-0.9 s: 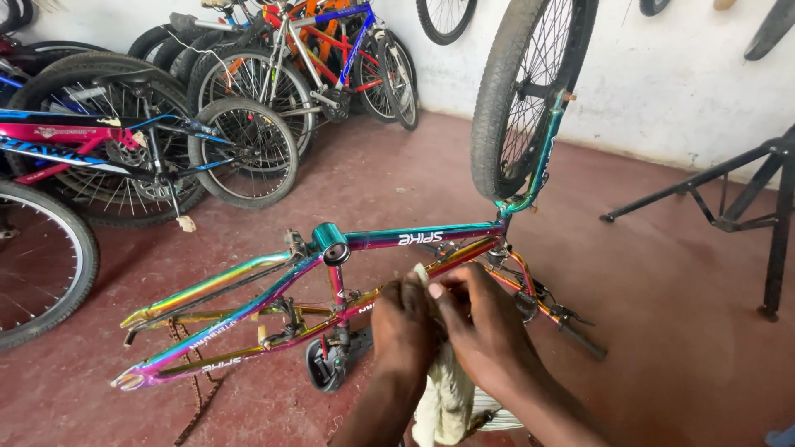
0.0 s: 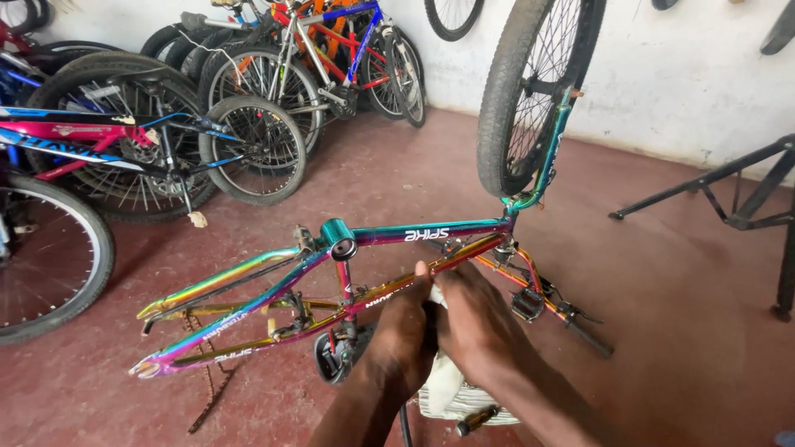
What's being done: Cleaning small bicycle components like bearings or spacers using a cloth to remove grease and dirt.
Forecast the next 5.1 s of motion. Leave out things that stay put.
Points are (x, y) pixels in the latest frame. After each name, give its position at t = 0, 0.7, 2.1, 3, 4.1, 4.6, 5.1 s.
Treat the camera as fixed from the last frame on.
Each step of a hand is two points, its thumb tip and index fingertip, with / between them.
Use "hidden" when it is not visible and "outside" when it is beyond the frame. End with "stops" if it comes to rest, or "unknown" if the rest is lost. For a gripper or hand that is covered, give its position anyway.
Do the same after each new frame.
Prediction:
off-white cleaning cloth: (441, 375) (479, 325) (469, 319) (458, 349) (479, 354) (480, 356) (479, 361)
black round bearing cup: hidden (432, 291) hidden (444, 281) (451, 286) (452, 284) (463, 279)
left hand: (420, 264)/(454, 273) (431, 273)/(438, 273) (445, 286)/(451, 271) (439, 294)/(439, 268) (448, 305)/(454, 273) (450, 302)/(454, 273) (445, 308)/(455, 282)
right hand: (432, 310)/(425, 282) (509, 246)/(511, 250) (451, 290)/(464, 285) (458, 288)/(452, 277) (463, 281)/(462, 268) (466, 284)/(459, 273) (455, 294)/(448, 285)

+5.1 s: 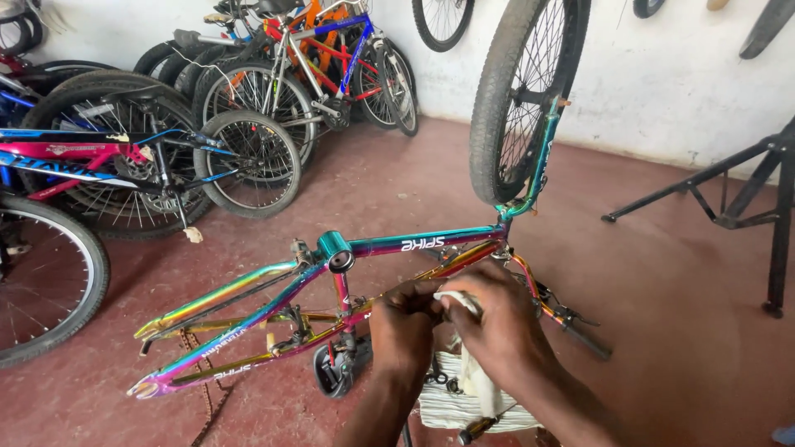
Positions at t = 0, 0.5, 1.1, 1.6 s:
off-white cleaning cloth: (473, 365) (462, 378) (468, 368) (439, 366)
left hand: (439, 313)/(449, 288) (459, 290)/(458, 266) (448, 291)/(455, 287) (446, 297)/(438, 287)
right hand: (449, 299)/(442, 290) (456, 300)/(456, 293) (455, 288)/(458, 286) (443, 311)/(442, 312)

